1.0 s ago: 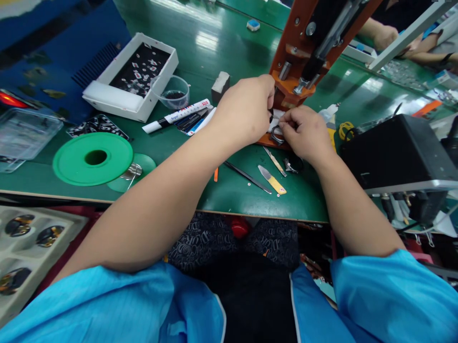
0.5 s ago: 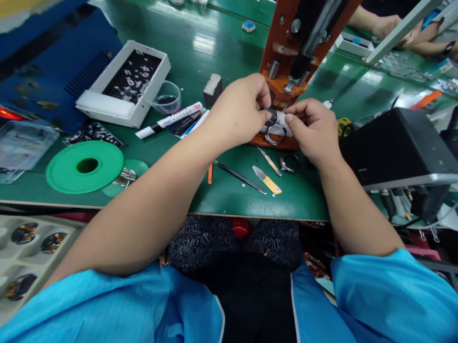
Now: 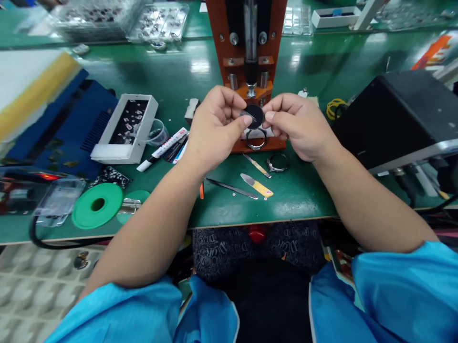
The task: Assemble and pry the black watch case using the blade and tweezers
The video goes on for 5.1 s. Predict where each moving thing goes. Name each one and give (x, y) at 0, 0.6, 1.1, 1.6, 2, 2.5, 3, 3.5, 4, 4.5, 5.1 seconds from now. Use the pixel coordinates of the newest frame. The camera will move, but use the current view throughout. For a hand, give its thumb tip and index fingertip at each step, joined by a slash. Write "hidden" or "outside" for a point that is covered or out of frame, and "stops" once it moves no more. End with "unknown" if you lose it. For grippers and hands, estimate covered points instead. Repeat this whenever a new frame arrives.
black round watch case disc: (253, 116) (252, 113) (256, 120) (251, 116) (247, 112) (249, 112) (244, 109) (245, 109) (245, 112) (247, 111) (251, 116)
silver watch bezel ring: (256, 138) (256, 138) (256, 138) (256, 138) (256, 138) (256, 138) (256, 138) (265, 135) (268, 135) (306, 142) (298, 148)
left hand: (257, 111)/(242, 107) (257, 112)/(239, 104) (262, 127)/(255, 114) (264, 132)/(267, 125) (250, 109)/(238, 100) (252, 107)/(242, 102) (246, 106)/(238, 97) (248, 110)/(236, 98) (250, 111)/(237, 100) (253, 112)/(241, 101) (256, 114)/(244, 106)
right hand: (265, 118)/(264, 116) (261, 126)/(263, 125) (261, 124)/(267, 132) (258, 130)/(268, 136) (266, 126)/(267, 127) (261, 129)/(263, 126) (255, 142)/(261, 128) (266, 143)/(259, 126) (270, 145)/(260, 126) (302, 150)/(296, 134) (287, 136)/(290, 130)

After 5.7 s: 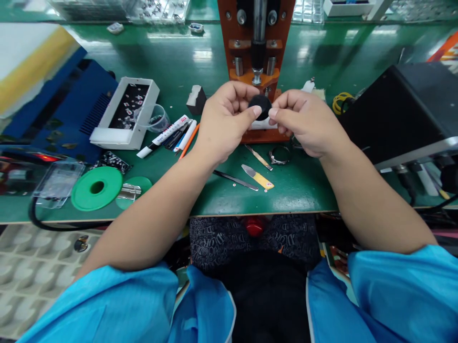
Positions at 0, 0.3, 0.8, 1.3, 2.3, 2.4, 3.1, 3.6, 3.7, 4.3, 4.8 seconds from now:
black round watch case disc: (260, 107) (261, 108) (267, 114) (266, 112) (266, 110) (266, 110) (262, 108) (261, 108) (261, 108) (259, 115) (260, 117)
left hand: (267, 107)/(255, 97) (269, 108)/(257, 96) (278, 123)/(265, 102) (269, 126)/(264, 99) (276, 116)/(261, 100) (276, 114)/(259, 104) (266, 105)/(254, 111) (264, 109)/(256, 112) (265, 108)/(256, 112) (263, 116)/(257, 119) (264, 117)/(257, 119)
right hand: (262, 113)/(274, 116) (263, 105)/(271, 100) (257, 98)/(277, 102) (265, 111)/(280, 111) (270, 111)/(279, 105) (270, 111)/(279, 101) (265, 112)/(272, 108) (266, 107)/(272, 108) (266, 107)/(272, 108) (267, 118)/(272, 121) (266, 117)/(275, 119)

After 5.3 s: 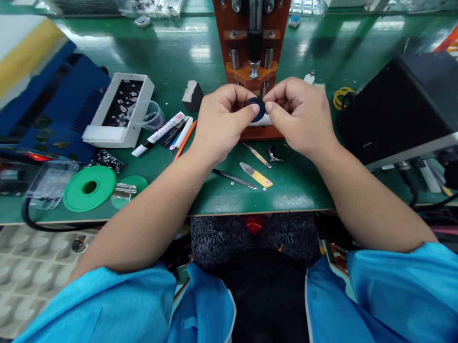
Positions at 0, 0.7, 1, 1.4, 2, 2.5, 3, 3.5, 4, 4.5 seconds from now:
black round watch case disc: (255, 109) (255, 113) (258, 119) (257, 121) (251, 112) (254, 109) (254, 109) (252, 104) stops
left hand: (261, 105)/(254, 109) (257, 114)/(255, 111) (257, 123)/(258, 121) (261, 125)/(257, 126) (254, 111)/(251, 109) (260, 107)/(249, 106) (262, 104)/(250, 103) (261, 98)/(244, 101) (264, 99)/(245, 102) (258, 101)/(245, 103)
right hand: (263, 103)/(266, 107) (268, 112)/(268, 117) (269, 122)/(270, 123) (268, 124)/(271, 122) (270, 112)/(272, 115) (264, 98)/(277, 109) (265, 103)/(273, 107) (263, 118)/(265, 118) stops

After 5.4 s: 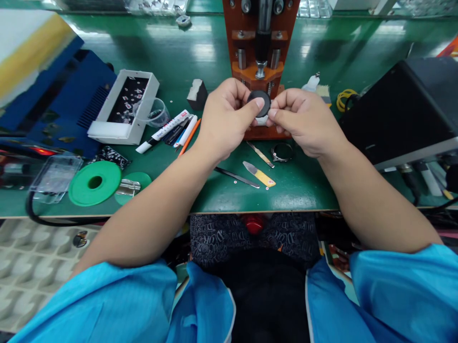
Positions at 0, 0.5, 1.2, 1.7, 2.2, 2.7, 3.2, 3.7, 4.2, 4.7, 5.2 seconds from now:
left hand: (263, 101)/(248, 105) (275, 113)/(251, 116) (265, 95)/(247, 106) (264, 97)/(247, 110) (264, 98)/(250, 110) (267, 97)/(256, 112) (264, 101)/(255, 112) (257, 101)/(256, 110) (262, 105)/(256, 113) (262, 103)/(254, 111) (260, 103)/(253, 111)
right hand: (271, 115)/(271, 116) (269, 117)/(279, 121) (266, 120)/(269, 120) (270, 113)/(272, 113) (266, 113)/(270, 115) (266, 109)/(274, 115) (268, 104)/(276, 111) (261, 109)/(267, 99) (264, 111)/(263, 114) (262, 113)/(269, 113) (262, 111)/(269, 113)

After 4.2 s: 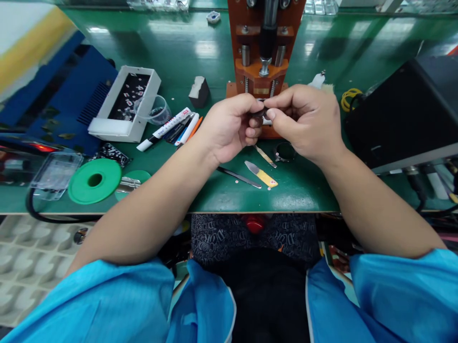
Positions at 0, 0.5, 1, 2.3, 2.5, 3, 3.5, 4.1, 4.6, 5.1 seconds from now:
black round watch case disc: (260, 111) (260, 111) (260, 110) (265, 103) (265, 103) (266, 101) (268, 101) (264, 101) (266, 102) (267, 103)
left hand: (265, 103)/(259, 111) (265, 101)/(257, 109) (263, 101)/(256, 109) (271, 107)/(260, 104) (269, 106)/(261, 108) (270, 103)/(259, 105) (272, 104)/(259, 106) (270, 102)/(258, 105) (266, 106)/(260, 107) (277, 103)/(257, 103)
right hand: (267, 109)/(266, 112) (266, 111)/(272, 111) (265, 109)/(272, 111) (273, 93)/(274, 103) (276, 92)/(278, 108) (275, 92)/(275, 106) (278, 93)/(277, 106) (273, 90)/(278, 101) (274, 97)/(280, 104) (272, 93)/(282, 103)

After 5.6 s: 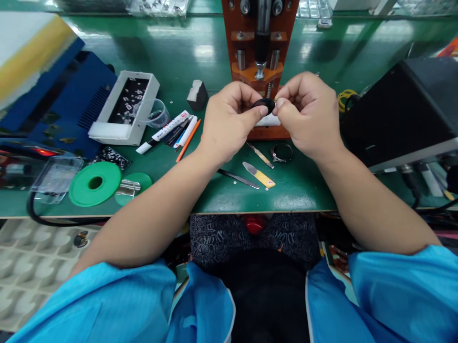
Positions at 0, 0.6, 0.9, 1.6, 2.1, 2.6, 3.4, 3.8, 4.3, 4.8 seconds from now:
left hand: (269, 107)/(254, 106) (270, 105)/(254, 103) (265, 105)/(262, 101) (265, 106)/(264, 99) (262, 101)/(264, 97) (264, 103)/(265, 98) (265, 103)/(267, 100) (265, 104)/(265, 100) (264, 99)/(257, 94) (260, 88)/(252, 104)
right hand: (271, 94)/(280, 106) (279, 96)/(286, 102) (263, 96)/(271, 96) (272, 100)/(280, 98) (271, 97)/(283, 97) (268, 96)/(282, 99) (264, 91)/(281, 97) (267, 91)/(282, 95) (261, 97)/(283, 87) (266, 95)/(272, 101)

